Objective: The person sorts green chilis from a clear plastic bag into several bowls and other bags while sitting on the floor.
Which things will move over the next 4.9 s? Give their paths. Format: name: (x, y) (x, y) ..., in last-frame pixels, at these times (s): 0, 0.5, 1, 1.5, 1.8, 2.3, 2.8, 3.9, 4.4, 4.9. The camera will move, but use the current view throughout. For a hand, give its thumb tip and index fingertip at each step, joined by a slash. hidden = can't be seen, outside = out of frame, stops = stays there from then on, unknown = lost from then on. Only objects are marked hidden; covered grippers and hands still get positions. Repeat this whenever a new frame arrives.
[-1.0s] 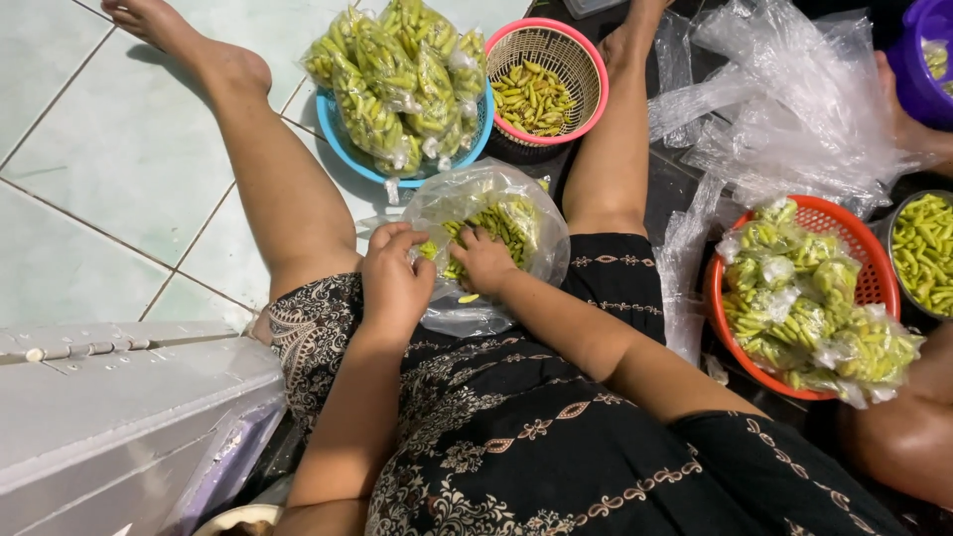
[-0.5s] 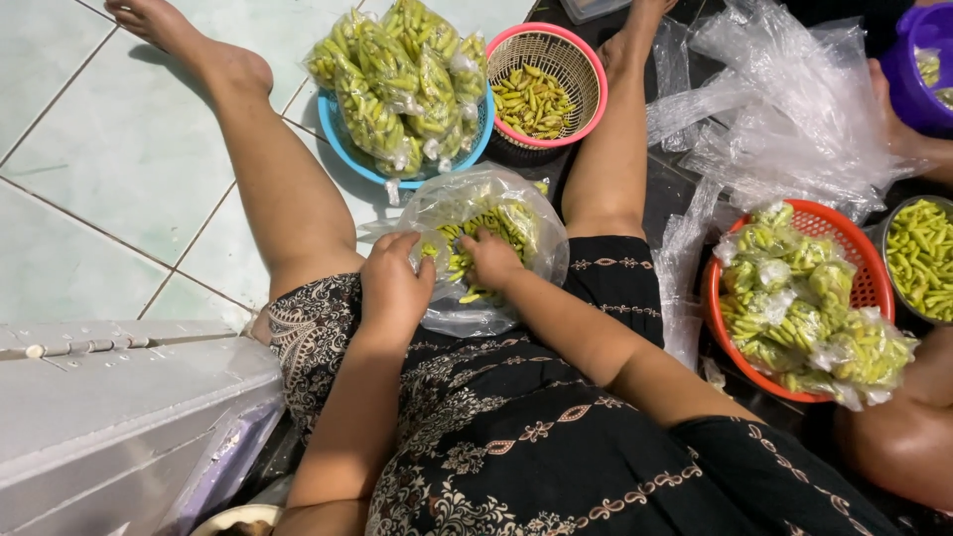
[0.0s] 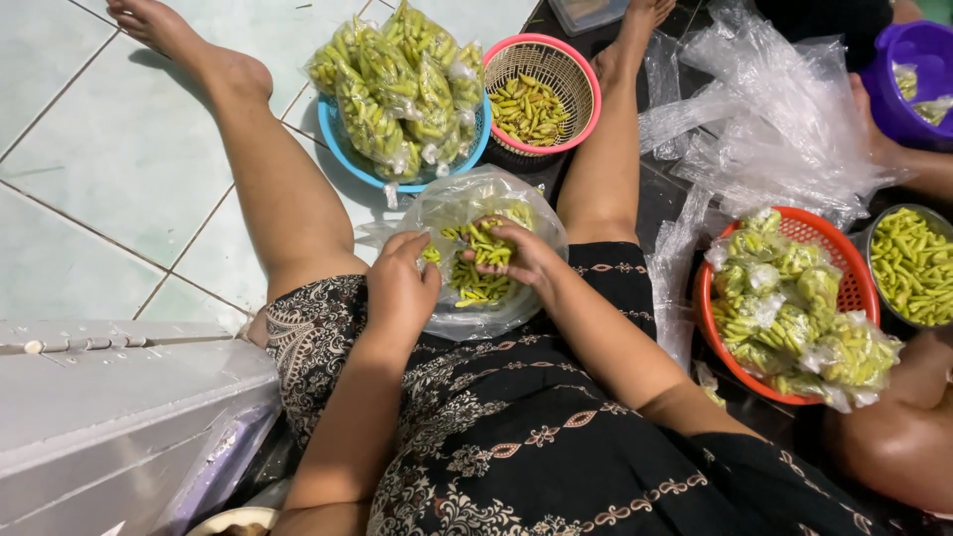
small clear plastic bag: (433, 261) (452, 259) (456, 264) (463, 264) (468, 261) (471, 261) (475, 262) (470, 248) (476, 261) (476, 248)
left hand: (430, 268)/(428, 237) (444, 267)/(446, 237) (450, 265)/(448, 234) (460, 268)/(456, 232) (461, 273)/(458, 234) (464, 273)/(459, 236) (459, 270)/(456, 234) (426, 224)/(431, 214) (452, 228)/(453, 218) (423, 216)/(421, 209)
right hand: (491, 226)/(480, 220) (529, 213)/(493, 214) (517, 199)/(488, 194) (509, 215)/(494, 203) (503, 219)/(496, 212) (510, 217)/(502, 213) (515, 215)/(497, 207) (479, 207)/(480, 195) (455, 225)/(451, 219) (509, 204)/(480, 190)

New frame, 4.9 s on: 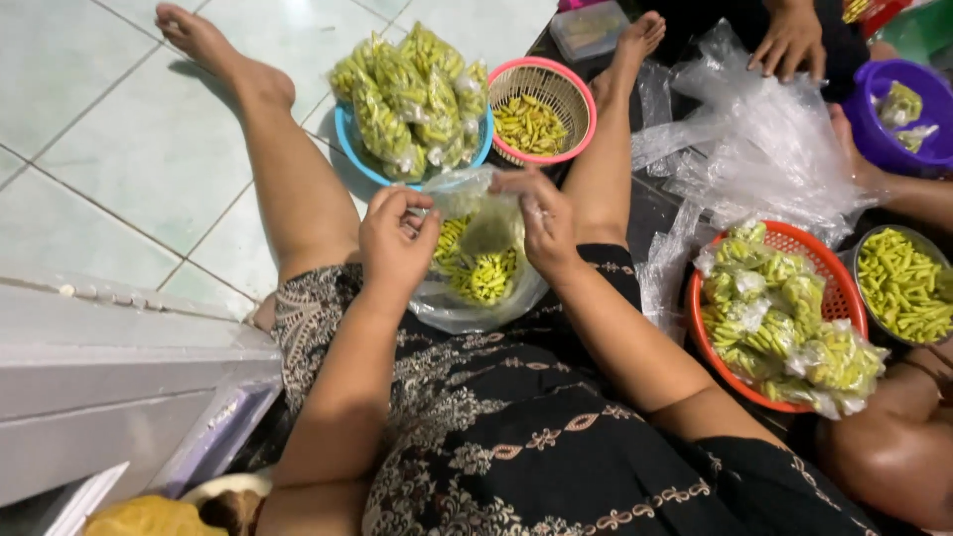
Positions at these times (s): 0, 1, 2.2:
small clear plastic bag: (482, 246) hidden (520, 265)
left hand: (432, 212)/(430, 205) (302, 147)/(309, 128) (560, 198)/(551, 205)
right hand: (517, 203)/(489, 190) (466, 354)/(430, 333) (569, 173)/(563, 167)

